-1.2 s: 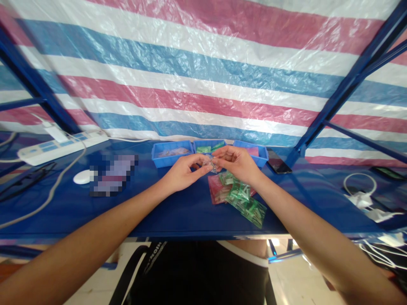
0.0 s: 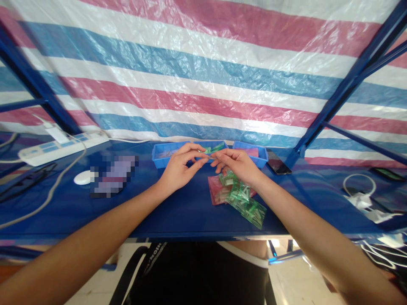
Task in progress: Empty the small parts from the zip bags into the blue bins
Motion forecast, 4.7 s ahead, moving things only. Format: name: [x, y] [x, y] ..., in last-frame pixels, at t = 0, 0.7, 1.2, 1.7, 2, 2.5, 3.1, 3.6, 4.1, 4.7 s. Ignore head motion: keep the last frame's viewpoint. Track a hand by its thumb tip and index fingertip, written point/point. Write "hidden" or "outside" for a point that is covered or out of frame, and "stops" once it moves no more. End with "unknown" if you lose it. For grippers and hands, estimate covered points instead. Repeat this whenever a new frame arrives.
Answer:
left hand: [206, 162]/[209, 159] [187, 152]/[189, 147] [215, 182]/[219, 181] [212, 172]/[216, 161] [212, 168]/[211, 167] [211, 166]/[211, 169] [211, 165]/[213, 164] [211, 166]/[211, 166] [210, 164]/[211, 163] [213, 170]/[214, 170]
right hand: [216, 155]/[212, 158] [226, 157]/[219, 156] [219, 160]/[223, 166] [220, 157]/[220, 165] [215, 162]/[213, 160] [214, 164]/[214, 152] [213, 167]/[214, 154] [215, 164]/[213, 152] [214, 165]/[214, 153] [213, 167]/[211, 155]

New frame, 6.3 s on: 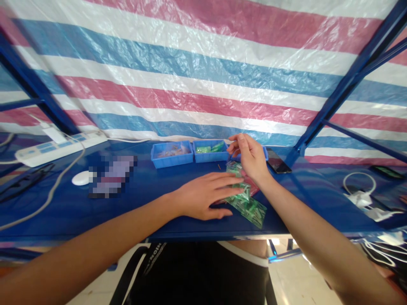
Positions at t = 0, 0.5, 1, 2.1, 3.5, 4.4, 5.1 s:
green zip bag of parts: hidden hidden [216, 173] [212, 164] [213, 162] [212, 162] [211, 157]
green zip bag of parts: [239, 197] [229, 195] [218, 197] stops
left hand: [229, 211]/[246, 194] [221, 198]/[235, 192] [210, 175]/[218, 171] [210, 165]/[211, 161] [210, 167]/[215, 161] [204, 163]/[211, 157] [214, 170]/[213, 148]
right hand: [242, 136]/[229, 141] [239, 138]/[228, 144] [236, 139]/[226, 147] [216, 155]/[213, 160] [218, 154]/[215, 157] [215, 158]/[219, 165] [215, 159]/[222, 165]

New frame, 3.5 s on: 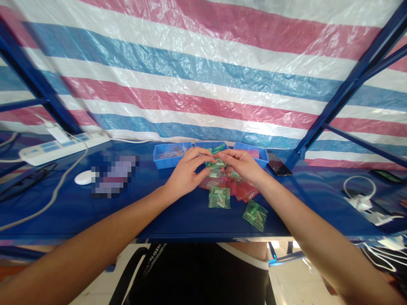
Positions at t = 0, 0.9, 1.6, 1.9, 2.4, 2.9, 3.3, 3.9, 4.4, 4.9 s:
green zip bag of parts: [215, 164] [214, 164] [213, 158] [213, 165] [214, 158] [214, 159] [213, 158] [214, 165] [214, 167] [210, 156]
left hand: [212, 168]/[217, 163] [206, 164]/[213, 159] [216, 171]/[215, 150] [212, 172]/[219, 157] [212, 165]/[211, 164] [219, 179]/[220, 157] [211, 164]/[211, 158] [218, 176]/[218, 157] [212, 170]/[216, 164] [213, 164]/[206, 170]
right hand: [220, 156]/[217, 159] [218, 160]/[220, 167] [217, 160]/[224, 167] [217, 161]/[226, 169] [217, 161]/[220, 168] [221, 154]/[229, 167] [220, 153]/[227, 167] [218, 160]/[220, 156] [218, 160]/[217, 161] [217, 161]/[218, 160]

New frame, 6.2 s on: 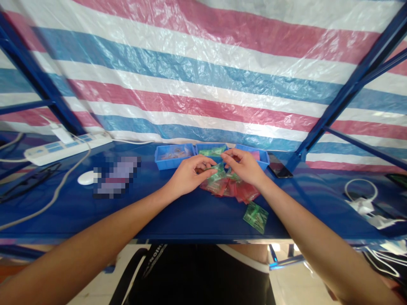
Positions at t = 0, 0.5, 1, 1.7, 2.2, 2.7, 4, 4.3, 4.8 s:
green zip bag of parts: [219, 171] [216, 163] [216, 164] [213, 160] [216, 164] [214, 162] [215, 161] [213, 158] [214, 155]
left hand: [217, 172]/[216, 166] [216, 169]/[214, 156] [214, 174]/[222, 159] [213, 169]/[212, 148] [211, 168]/[216, 162] [216, 173]/[215, 154] [215, 172]/[218, 161] [210, 163]/[210, 154] [210, 163]/[207, 144]
right hand: [221, 157]/[221, 160] [216, 169]/[216, 159] [218, 165]/[217, 150] [217, 164]/[219, 167] [220, 157]/[223, 168] [217, 166]/[217, 159] [222, 157]/[227, 167] [226, 150]/[223, 164] [225, 152]/[220, 157]

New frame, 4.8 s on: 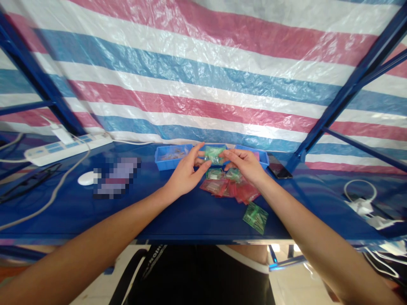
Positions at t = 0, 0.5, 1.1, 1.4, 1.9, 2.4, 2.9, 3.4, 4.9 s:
pink zip bag of parts: [214, 185] [216, 184] [214, 185] [217, 183] [215, 170] [216, 166] [220, 163] [215, 159] [220, 153]
left hand: [211, 164]/[207, 145] [221, 192]/[225, 179] [221, 197]/[226, 184] [221, 187]/[226, 186] [212, 164]/[215, 163] [215, 167]/[214, 159] [214, 166]/[210, 152] [211, 163]/[211, 162] [208, 160]/[208, 151]
right hand: [225, 153]/[220, 158] [224, 160]/[224, 151] [220, 168]/[219, 156] [220, 166]/[217, 161] [222, 159]/[218, 160] [220, 161]/[219, 163] [220, 161]/[223, 151] [220, 163]/[222, 155] [221, 158]/[229, 158]

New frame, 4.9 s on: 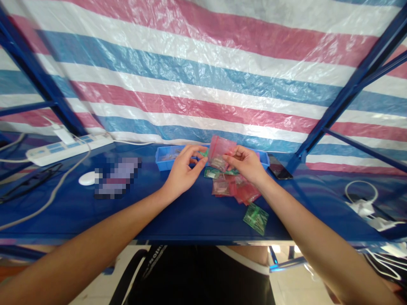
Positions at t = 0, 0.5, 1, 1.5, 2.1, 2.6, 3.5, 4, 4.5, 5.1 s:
pink zip bag of parts: [221, 153] [213, 163] [213, 163] [224, 157] [259, 139] [264, 146] [246, 153] hidden hidden hidden
left hand: [208, 160]/[208, 152] [213, 165]/[214, 159] [210, 162]/[208, 154] [215, 170]/[218, 162] [214, 168]/[215, 161] [214, 168]/[216, 160] [215, 169]/[217, 163] [215, 170]/[218, 165] [217, 175]/[221, 170] [217, 189]/[222, 190]
right hand: [222, 159]/[229, 159] [221, 160]/[217, 160] [221, 159]/[224, 150] [228, 161]/[221, 157] [263, 143]/[266, 133] [269, 144]/[262, 137] [247, 149]/[244, 143] [234, 164]/[237, 155] [235, 165]/[236, 159] [232, 158]/[229, 153]

